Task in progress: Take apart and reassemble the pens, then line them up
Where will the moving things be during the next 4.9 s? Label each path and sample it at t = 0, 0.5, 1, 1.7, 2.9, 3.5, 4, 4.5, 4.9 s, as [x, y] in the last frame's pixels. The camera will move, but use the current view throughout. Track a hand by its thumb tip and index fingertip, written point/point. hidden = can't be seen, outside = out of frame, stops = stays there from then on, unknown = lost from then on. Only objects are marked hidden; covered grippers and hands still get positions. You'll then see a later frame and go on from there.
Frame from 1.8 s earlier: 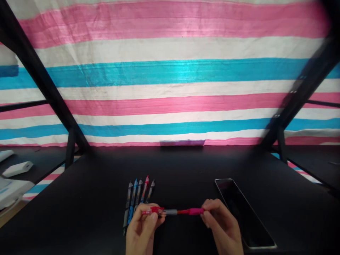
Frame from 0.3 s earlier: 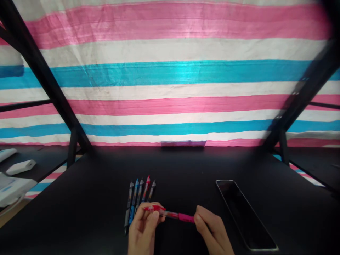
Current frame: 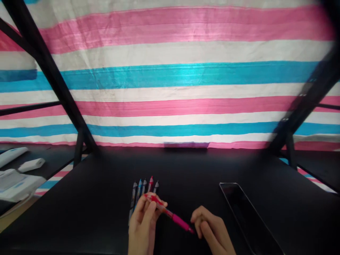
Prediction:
pink pen: [169, 214] [166, 220] [159, 209] [156, 205] [167, 212] [167, 212] [173, 215] [185, 217] [189, 218]
gray pen: [132, 203] [132, 203] [132, 203] [132, 203] [130, 218] [140, 224] [150, 230] hidden hidden
light blue pen: [138, 195] [138, 195] [138, 195] [138, 195] [134, 215] [145, 219] [155, 223] [169, 220] [173, 221]
gray pen: [143, 188] [143, 188] [143, 188] [143, 188] [138, 215] [148, 220] [158, 224] [173, 220] [176, 221]
red pen with blue grip: [150, 186] [150, 186] [150, 186] [150, 186] [143, 210] [166, 216] [162, 219] [178, 217] [181, 218]
gray pen: [155, 189] [155, 189] [155, 189] [155, 189] [148, 209] [169, 215] [167, 216] [181, 219] [185, 222]
left hand: [156, 201]/[156, 198] [163, 195]/[159, 186] [163, 184]/[160, 177] [166, 182]/[164, 176] [145, 227]/[153, 191] [175, 230]/[176, 195] outside/[165, 194] outside/[180, 206] outside/[183, 208]
right hand: [198, 217]/[195, 231] [196, 212]/[193, 227] [194, 212]/[195, 229] [194, 212]/[195, 228] [194, 212]/[195, 225] [194, 210]/[195, 222] [178, 231]/[168, 212] [189, 239]/[179, 230] [196, 239]/[182, 226]

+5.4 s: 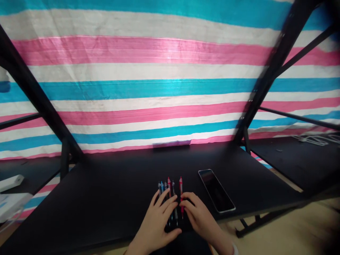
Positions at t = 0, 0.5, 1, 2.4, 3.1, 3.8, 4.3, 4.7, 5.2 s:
gray pen: hidden [160, 188] [155, 188] [159, 200] [156, 192] [157, 202] [154, 202] [162, 199] [167, 195]
light blue pen: [163, 191] [163, 190] [161, 194] [163, 201] stops
gray pen: [166, 191] [166, 189] [166, 195] [167, 201] stops
left hand: [177, 233]/[180, 205] [178, 219]/[180, 200] [171, 215]/[173, 196] [163, 219]/[162, 211] [171, 226]/[172, 199] [146, 208]/[156, 198] [148, 199]/[156, 201] [156, 200]/[161, 197] [160, 192]/[166, 193]
right hand: [189, 208]/[178, 206] [190, 207]/[179, 206] [184, 205]/[174, 204] [182, 200]/[179, 202] [183, 202]/[182, 207] [191, 194]/[188, 199] [193, 193]/[192, 201] [175, 201]/[169, 197] [180, 195]/[179, 204]

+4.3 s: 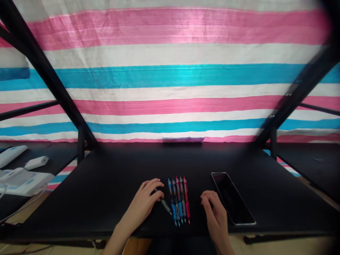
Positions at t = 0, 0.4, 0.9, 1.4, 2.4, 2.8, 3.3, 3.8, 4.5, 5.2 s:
gray pen: [162, 200] [171, 200] [176, 196] [172, 194] stops
left hand: [156, 195]/[163, 199] [164, 200]/[170, 197] [170, 192]/[176, 194] [163, 194]/[161, 192] [162, 195]/[158, 194] [162, 195]/[158, 193] [162, 195]/[158, 193] [160, 194]/[156, 192] [152, 192]/[150, 191] [154, 192]/[153, 193]
right hand: [206, 197]/[203, 206] [185, 204]/[178, 198] [190, 197]/[188, 207] [187, 194]/[186, 206] [192, 190]/[190, 198] [193, 189]/[192, 202] [192, 190]/[190, 198] [191, 193]/[190, 194] [205, 192]/[204, 191] [204, 194]/[203, 193]

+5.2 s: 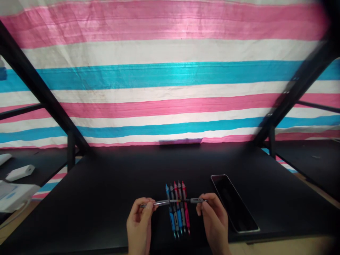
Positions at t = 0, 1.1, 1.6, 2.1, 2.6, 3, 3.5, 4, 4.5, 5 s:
gray pen: [171, 201] [167, 203] [166, 204] [164, 206] [162, 202] [147, 209] [147, 211] [145, 212] [138, 211] [133, 209]
left hand: [150, 202]/[149, 202] [155, 203]/[151, 199] [154, 202]/[149, 198] [152, 202]/[147, 198] [153, 196]/[147, 186] [143, 196]/[136, 184] [145, 193]/[141, 182] [146, 194]/[143, 183] [140, 191]/[138, 183] [136, 192]/[138, 180]
right hand: [204, 200]/[203, 199] [189, 206]/[186, 198] [187, 208]/[183, 204] [186, 210]/[181, 215] [181, 212]/[177, 212] [190, 207]/[184, 205] [189, 206]/[184, 207] [189, 206]/[184, 207] [188, 206]/[185, 208] [186, 208]/[185, 208]

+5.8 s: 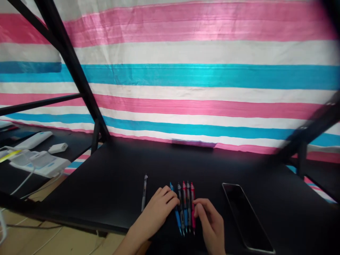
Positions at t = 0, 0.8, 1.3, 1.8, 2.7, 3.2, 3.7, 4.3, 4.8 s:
light blue pen: [176, 208] [177, 202] [176, 196] [176, 197] [176, 197] [179, 196] [182, 197] [181, 197] [177, 198]
left hand: [174, 205]/[180, 206] [170, 200]/[177, 202] [163, 192]/[162, 190] [164, 193]/[163, 190] [163, 193]/[162, 191] [161, 192]/[159, 190] [159, 192]/[158, 190] [160, 192]/[159, 190] [164, 193]/[163, 192]
right hand: [197, 203]/[193, 206] [192, 205]/[187, 205] [193, 205]/[191, 201] [197, 199]/[194, 209] [196, 200]/[195, 210] [207, 200]/[204, 203] [215, 204]/[213, 208] [215, 204]/[212, 208] [196, 206]/[195, 205]

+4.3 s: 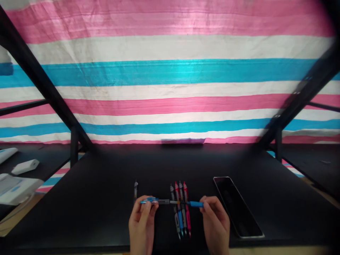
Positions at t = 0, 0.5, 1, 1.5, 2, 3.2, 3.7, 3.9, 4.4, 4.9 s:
light blue pen: [173, 202] [168, 204] [167, 203] [166, 205] [167, 206] [150, 214] [146, 210] [143, 206] [139, 205] [137, 207]
left hand: [149, 201]/[149, 198] [154, 201]/[154, 200] [152, 201]/[152, 199] [151, 201]/[152, 199] [152, 202]/[152, 199] [144, 192]/[141, 185] [141, 187]/[139, 181] [139, 184]/[137, 178] [143, 182]/[142, 178] [141, 187]/[144, 180]
right hand: [206, 202]/[205, 206] [189, 207]/[188, 207] [189, 208]/[187, 198] [186, 208]/[184, 214] [189, 206]/[190, 224] stops

